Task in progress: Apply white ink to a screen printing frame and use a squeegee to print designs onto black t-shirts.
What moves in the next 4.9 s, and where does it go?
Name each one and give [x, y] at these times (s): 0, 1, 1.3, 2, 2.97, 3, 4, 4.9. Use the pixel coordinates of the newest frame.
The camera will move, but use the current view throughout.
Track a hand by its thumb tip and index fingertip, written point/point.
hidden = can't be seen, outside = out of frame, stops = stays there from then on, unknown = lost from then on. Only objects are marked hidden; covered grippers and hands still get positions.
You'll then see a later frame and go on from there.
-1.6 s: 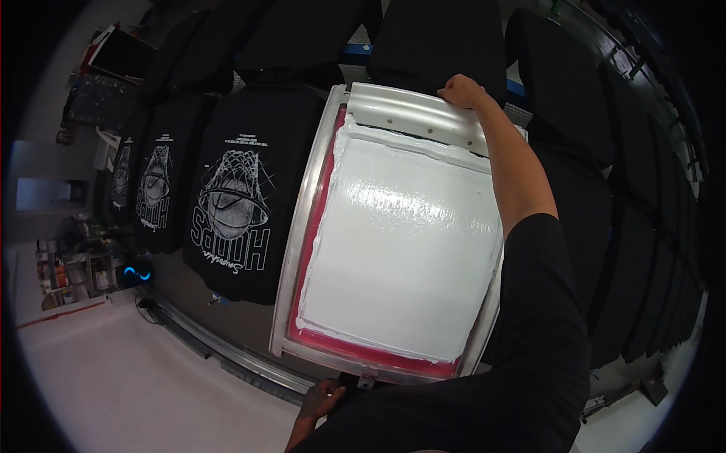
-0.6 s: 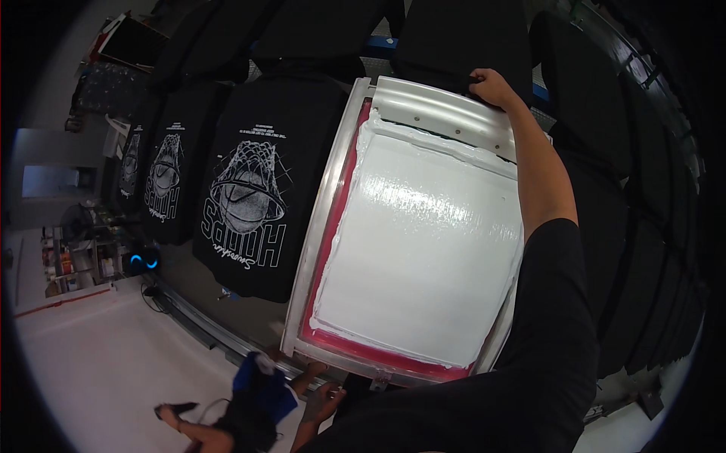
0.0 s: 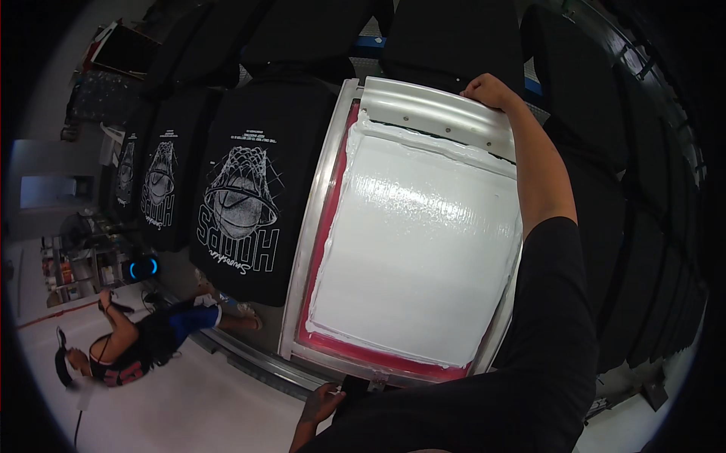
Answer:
left hand: [345, 393]/[336, 385] [342, 394]/[334, 388] [341, 393]/[334, 386] [341, 398]/[335, 393] [316, 360]/[322, 364] [325, 360]/[327, 362] [434, 404]/[428, 402] [450, 400]/[443, 399]
right hand: [462, 93]/[466, 94] [465, 86]/[468, 84] [437, 71]/[453, 87] [426, 72]/[444, 86] [545, 325]/[548, 338] [549, 326]/[550, 338] [574, 173]/[583, 160] [586, 163]/[590, 149]

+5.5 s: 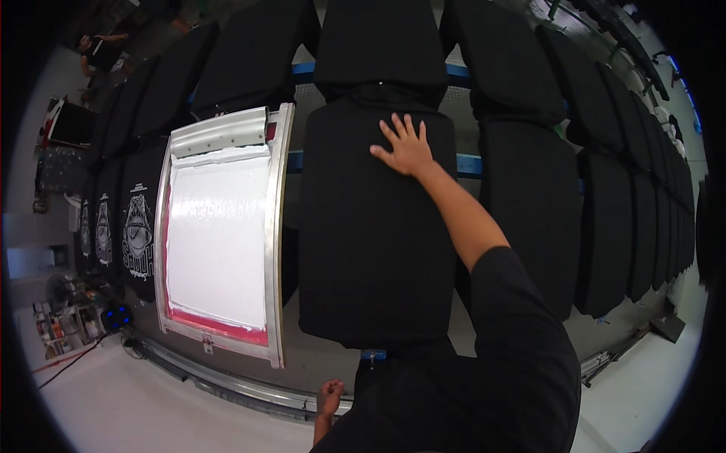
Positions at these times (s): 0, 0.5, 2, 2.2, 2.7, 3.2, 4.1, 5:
left hand: [341, 383]/[339, 381] [355, 380]/[351, 377] [460, 385]/[453, 386] [457, 384]/[450, 385] [459, 379]/[450, 380] [458, 372]/[450, 372] stops
right hand: [374, 151]/[385, 122] [521, 233]/[536, 216] [515, 142]/[522, 124] [529, 118]/[534, 110] [511, 139]/[513, 117] [522, 124]/[524, 111] [530, 119]/[529, 115] [534, 145]/[534, 129]

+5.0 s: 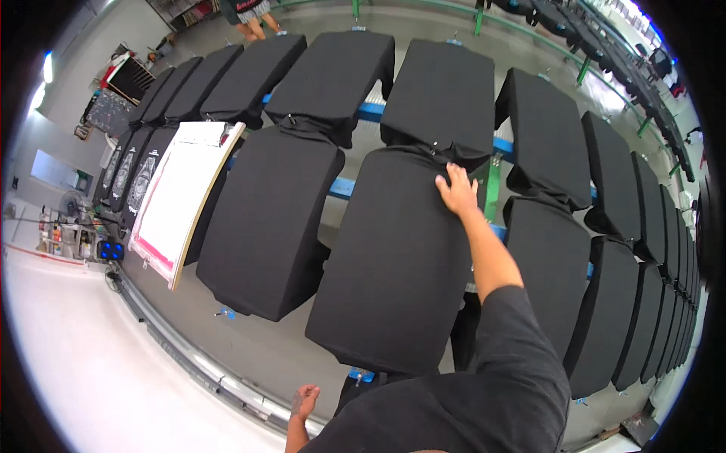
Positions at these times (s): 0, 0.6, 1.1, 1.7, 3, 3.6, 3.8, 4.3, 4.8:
left hand: [317, 389]/[314, 387] [346, 420]/[343, 419] [377, 424]/[373, 424] [426, 421]/[419, 422] [441, 425]/[434, 422] [452, 432]/[446, 432] [468, 429]/[462, 429] [512, 421]/[503, 421] [504, 412]/[498, 413]
right hand: [439, 180]/[450, 166] [532, 294]/[548, 282] [535, 227]/[545, 211] [532, 201]/[540, 185] [556, 269]/[563, 251] [600, 320]/[608, 309] [604, 285]/[611, 271] [603, 244]/[605, 229] [613, 319]/[620, 306]

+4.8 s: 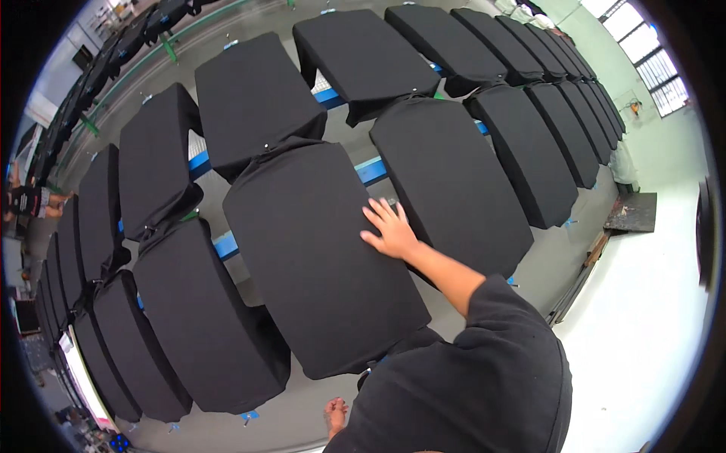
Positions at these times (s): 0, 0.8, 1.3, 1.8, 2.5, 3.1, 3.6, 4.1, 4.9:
aluminum screen printing frame: [84, 382] [84, 382] [84, 382] [84, 382] [84, 382] [84, 382] [84, 382] [92, 382] [100, 378]
left hand: [338, 397]/[339, 398] [339, 439]/[338, 438] outside outside outside [117, 437]/[119, 436] [119, 437]/[122, 434] [124, 439]/[126, 438] [119, 435]/[121, 437]
right hand: [362, 237]/[364, 210] [311, 406]/[298, 390] [201, 442]/[195, 439] outside [124, 437]/[124, 435] [93, 402]/[92, 398] [79, 370]/[78, 364] [71, 339]/[70, 325] [67, 355]/[66, 348]

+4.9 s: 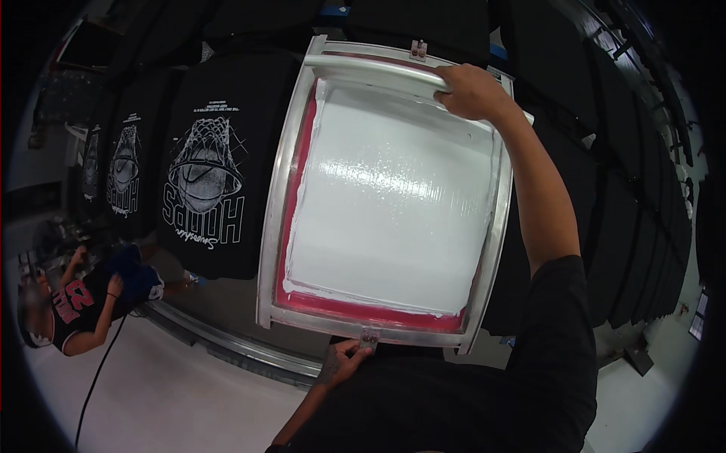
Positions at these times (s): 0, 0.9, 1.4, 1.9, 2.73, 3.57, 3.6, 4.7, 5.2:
aluminum squeegee with green blade: [417, 79] [425, 102] [379, 269] [360, 321] [377, 319] [368, 331] [369, 329] [371, 326] [395, 240]
aluminum screen printing frame: [391, 195] [393, 198] [392, 207] [395, 214] [395, 207] stops
left hand: [369, 349]/[366, 351] [361, 343]/[361, 341] [362, 343]/[365, 338] [369, 344]/[369, 344] [295, 297]/[293, 285] [294, 316]/[295, 309] [294, 311]/[295, 303] [298, 309]/[292, 297] [315, 221]/[310, 210]
right hand: [441, 95]/[439, 79] [449, 118]/[443, 102] [441, 281]/[431, 265] [403, 336]/[395, 323] [464, 332]/[465, 319] [439, 344]/[443, 340] [441, 340]/[445, 336] [451, 340]/[455, 330] [473, 266]/[479, 257]

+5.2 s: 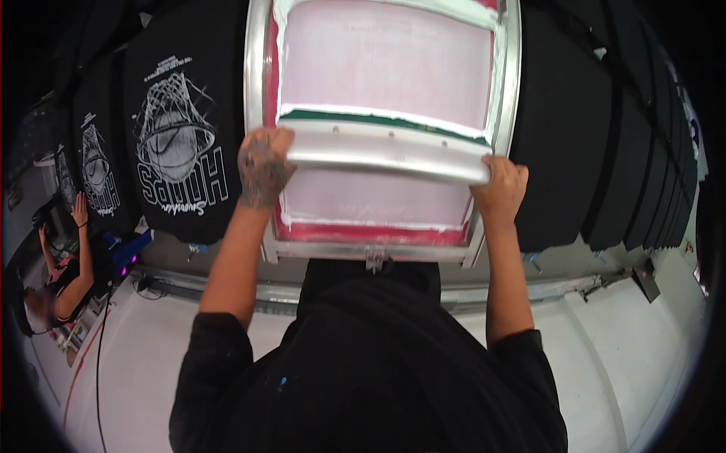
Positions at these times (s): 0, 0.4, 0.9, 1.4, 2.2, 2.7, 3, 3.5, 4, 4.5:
aluminum squeegee with green blade: [388, 148] outside outside outside [370, 212] [397, 16] [390, 52] [379, 224] [373, 247] [390, 91]
aluminum screen printing frame: [382, 119] [382, 119] [382, 119] [386, 106] [387, 99] [381, 119] stops
left hand: [295, 146]/[286, 135] outside outside [382, 272]/[375, 268] [382, 259]/[374, 264] [340, 191]/[324, 198] [311, 72]/[289, 49] [293, 222]/[284, 210] [297, 246]/[288, 237] [294, 93]/[287, 77]
right hand: [480, 170]/[485, 160] [498, 25]/[510, 16] [493, 3]/outside outside [425, 232]/[414, 212] [441, 26]/[432, 11] [437, 73]/[422, 58] [474, 236]/[477, 221] [456, 254]/[458, 245] [486, 125]/[494, 109]

